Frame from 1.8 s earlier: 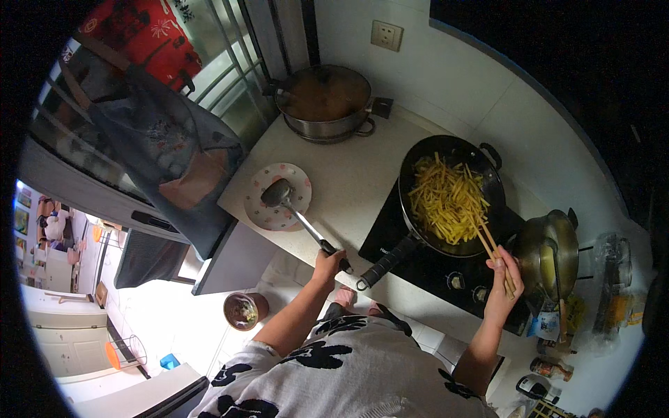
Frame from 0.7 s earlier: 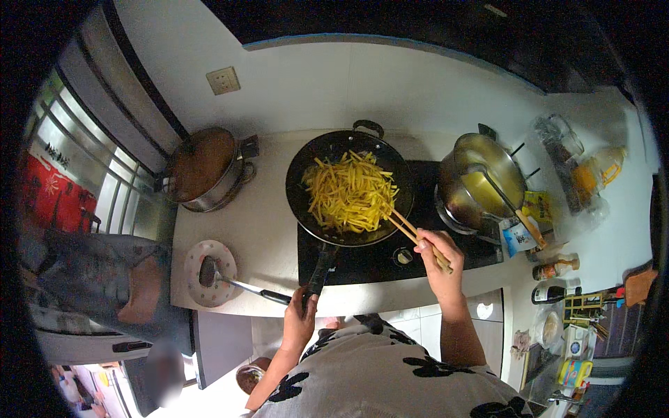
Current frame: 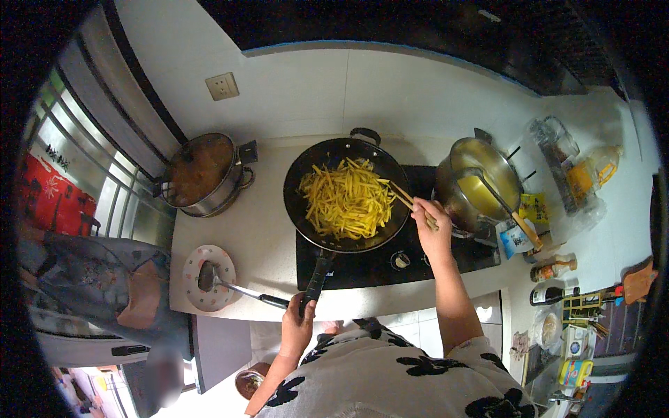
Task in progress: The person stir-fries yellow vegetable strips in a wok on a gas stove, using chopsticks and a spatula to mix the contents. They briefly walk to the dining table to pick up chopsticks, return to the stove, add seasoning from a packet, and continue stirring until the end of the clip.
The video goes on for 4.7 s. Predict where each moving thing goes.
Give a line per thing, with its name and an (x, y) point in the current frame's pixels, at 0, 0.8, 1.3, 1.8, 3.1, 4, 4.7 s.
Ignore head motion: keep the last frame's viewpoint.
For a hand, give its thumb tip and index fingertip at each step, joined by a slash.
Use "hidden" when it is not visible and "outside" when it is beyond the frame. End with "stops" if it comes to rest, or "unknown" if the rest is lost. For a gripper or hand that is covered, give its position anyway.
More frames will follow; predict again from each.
wooden chopsticks: (412, 205) (416, 239) (406, 254) stops
right hand: (416, 209)/(416, 202) (419, 237)/(417, 232) (404, 253)/(404, 246) stops

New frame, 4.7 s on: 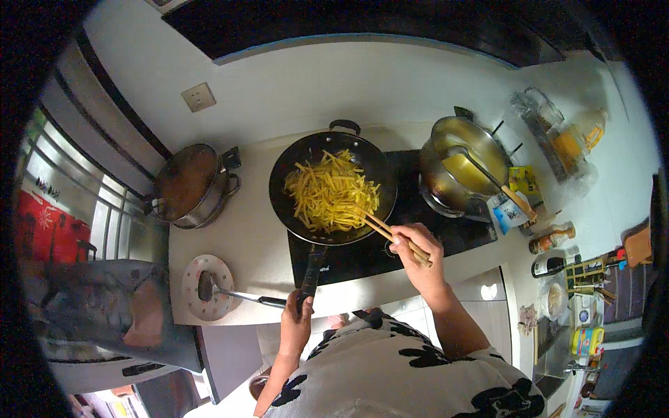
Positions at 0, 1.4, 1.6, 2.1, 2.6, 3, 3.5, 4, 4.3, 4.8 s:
wooden chopsticks: (397, 239) (503, 342) (503, 345) (467, 233) (427, 216) (396, 217) (396, 224) (406, 222) (401, 222) (396, 221)
right hand: (395, 241)/(396, 230) (533, 247)/(515, 277) (537, 250)/(517, 277) (516, 213)/(506, 219) (447, 209)/(435, 209) (398, 212)/(396, 210) (406, 223)/(402, 219) (418, 221)/(412, 215) (416, 222)/(410, 217) (402, 220)/(397, 215)

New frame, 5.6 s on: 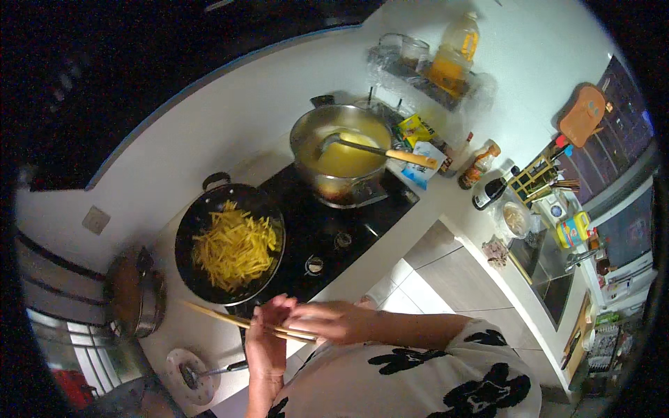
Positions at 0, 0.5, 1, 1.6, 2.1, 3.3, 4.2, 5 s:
wooden chopsticks: (251, 323) (274, 325) (276, 340) (232, 345) (215, 378) (217, 379) (229, 386) (231, 385)
white and blue salt packet: (422, 165) (408, 169) (439, 181) (352, 217) (263, 227) (258, 212) (263, 208) (253, 229)
left hand: (253, 309)/(280, 301) (280, 301)/(299, 291) (283, 319)/(299, 305) (247, 330)/(273, 319) (222, 366)/(242, 351) (223, 367)/(244, 353) (236, 373)/(257, 359) (238, 373)/(260, 357)
right hand: (315, 330)/(298, 320) (425, 176)/(429, 174) (445, 186)/(444, 186) (364, 203)/(360, 208) (251, 204)/(265, 201) (249, 199)/(260, 195) (253, 190)/(268, 187) (245, 211)/(259, 206)

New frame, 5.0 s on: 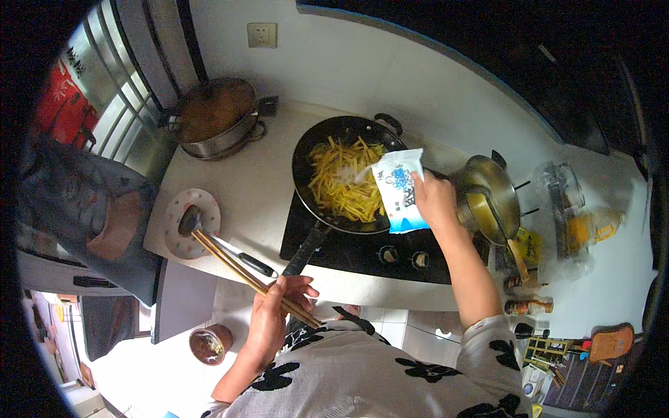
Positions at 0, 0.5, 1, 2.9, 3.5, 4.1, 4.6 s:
wooden chopsticks: (256, 279) (274, 275) (279, 277) (387, 275) (408, 253) (433, 203) (392, 194)
white and blue salt packet: (402, 190) (416, 185) (411, 204) (505, 273) stops
left hand: (282, 277)/(309, 282) (300, 273)/(326, 281) (306, 276)/(329, 283) (403, 266)/(412, 273) (394, 272)/(392, 262) (307, 261)/(306, 250) (305, 263)/(305, 251)
right hand: (414, 174)/(420, 181) (430, 170)/(433, 179) (425, 190)/(431, 198) (473, 306)/(469, 304) (441, 278)/(421, 268) (443, 201)/(439, 199) (394, 193)/(390, 188)

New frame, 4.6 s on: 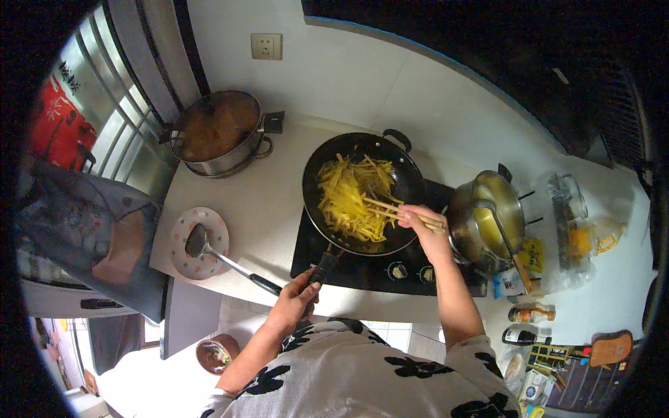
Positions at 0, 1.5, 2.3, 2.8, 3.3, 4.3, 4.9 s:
wooden chopsticks: (403, 214) (435, 207) (427, 208) (391, 202) (427, 186) (408, 170) (377, 224)
right hand: (406, 214)/(401, 208) (433, 203)/(430, 200) (424, 208)/(421, 202) (394, 201)/(389, 196) (424, 182)/(421, 179) (411, 172)/(408, 168) (377, 227)/(374, 220)

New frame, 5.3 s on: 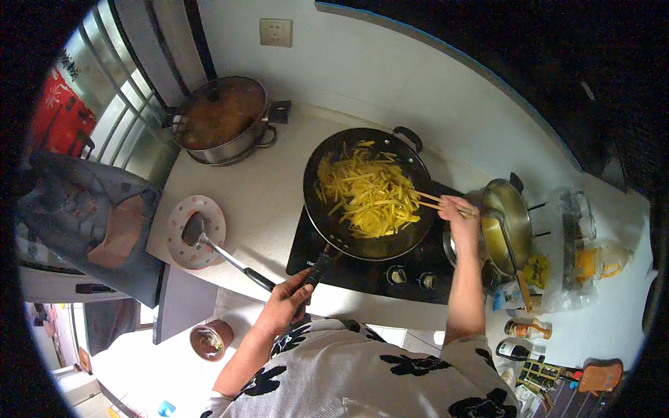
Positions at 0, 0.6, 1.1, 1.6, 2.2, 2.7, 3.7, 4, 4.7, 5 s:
wooden chopsticks: (442, 204) (412, 246) (422, 208) (386, 237) (410, 179) (383, 174) (425, 242) (436, 250) (379, 239) (416, 227)
right hand: (443, 198)/(439, 196) (411, 250)/(406, 242) (426, 208)/(423, 203) (387, 238)/(384, 231) (402, 174)/(400, 169) (382, 174)/(379, 172) (430, 237)/(428, 236) (441, 248)/(438, 247) (375, 236)/(376, 227) (410, 228)/(411, 220)

